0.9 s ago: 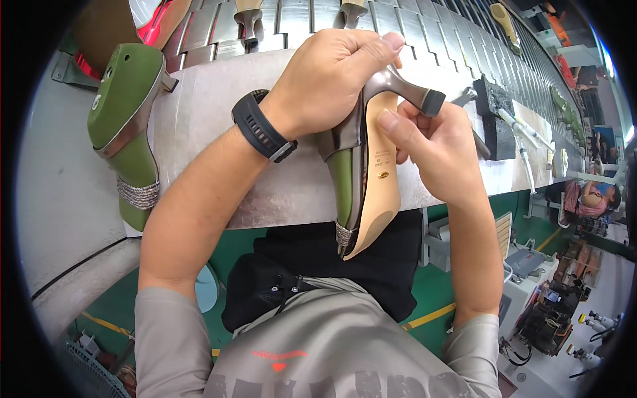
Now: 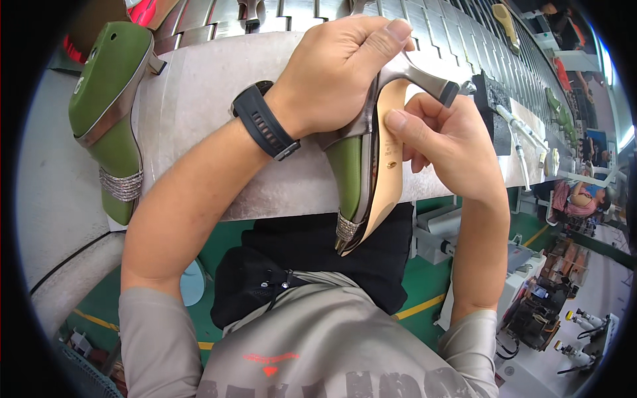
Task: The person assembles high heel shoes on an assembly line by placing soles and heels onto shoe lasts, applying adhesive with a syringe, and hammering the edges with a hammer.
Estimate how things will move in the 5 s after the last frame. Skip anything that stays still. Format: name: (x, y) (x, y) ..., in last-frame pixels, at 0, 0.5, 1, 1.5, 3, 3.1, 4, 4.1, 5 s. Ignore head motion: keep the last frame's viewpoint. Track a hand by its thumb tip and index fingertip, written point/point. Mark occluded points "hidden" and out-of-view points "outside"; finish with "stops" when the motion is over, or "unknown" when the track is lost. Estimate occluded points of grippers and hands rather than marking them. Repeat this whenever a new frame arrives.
left hand: (405, 27)/(403, 51) (406, 23)/(404, 47) (411, 22)/(403, 54) (425, 22)/(401, 53) (336, 213)/(356, 148) (340, 214)/(358, 151) (341, 206)/(370, 138) (337, 207)/(371, 141) (358, 220)/(374, 124)
right hand: (383, 111)/(389, 119) (377, 125)/(386, 113) (375, 128)/(396, 130) (383, 92)/(396, 120) (368, 188)/(376, 124) (367, 188)/(375, 125) (376, 178)/(383, 114) (376, 180)/(383, 115) (401, 164)/(415, 97)

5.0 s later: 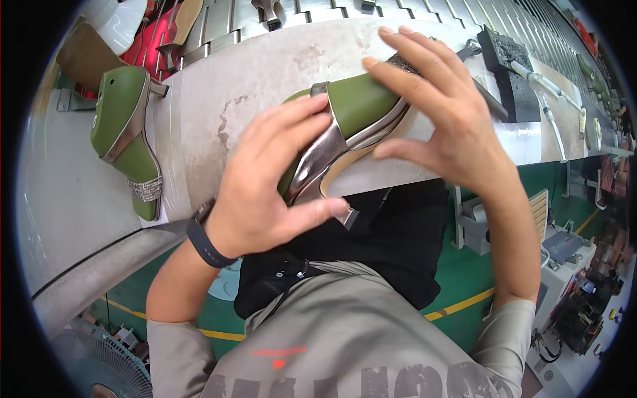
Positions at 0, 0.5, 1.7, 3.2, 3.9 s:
metallic high heel shoe on green last: (340, 129) (344, 131) (365, 118) (360, 125) (345, 133)
dark cobbler's hammer: (481, 90) (481, 90) (518, 116) (476, 134) (420, 202)
left hand: (340, 206)/(331, 102) (339, 167)/(341, 67) (384, 142)/(396, 41) (374, 148)/(393, 43) (383, 105)/(374, 62)
right hand: (385, 141)/(371, 62) (383, 139)/(379, 66) (500, 103)/(489, 76) (438, 127)/(443, 94) (372, 189)/(390, 152)

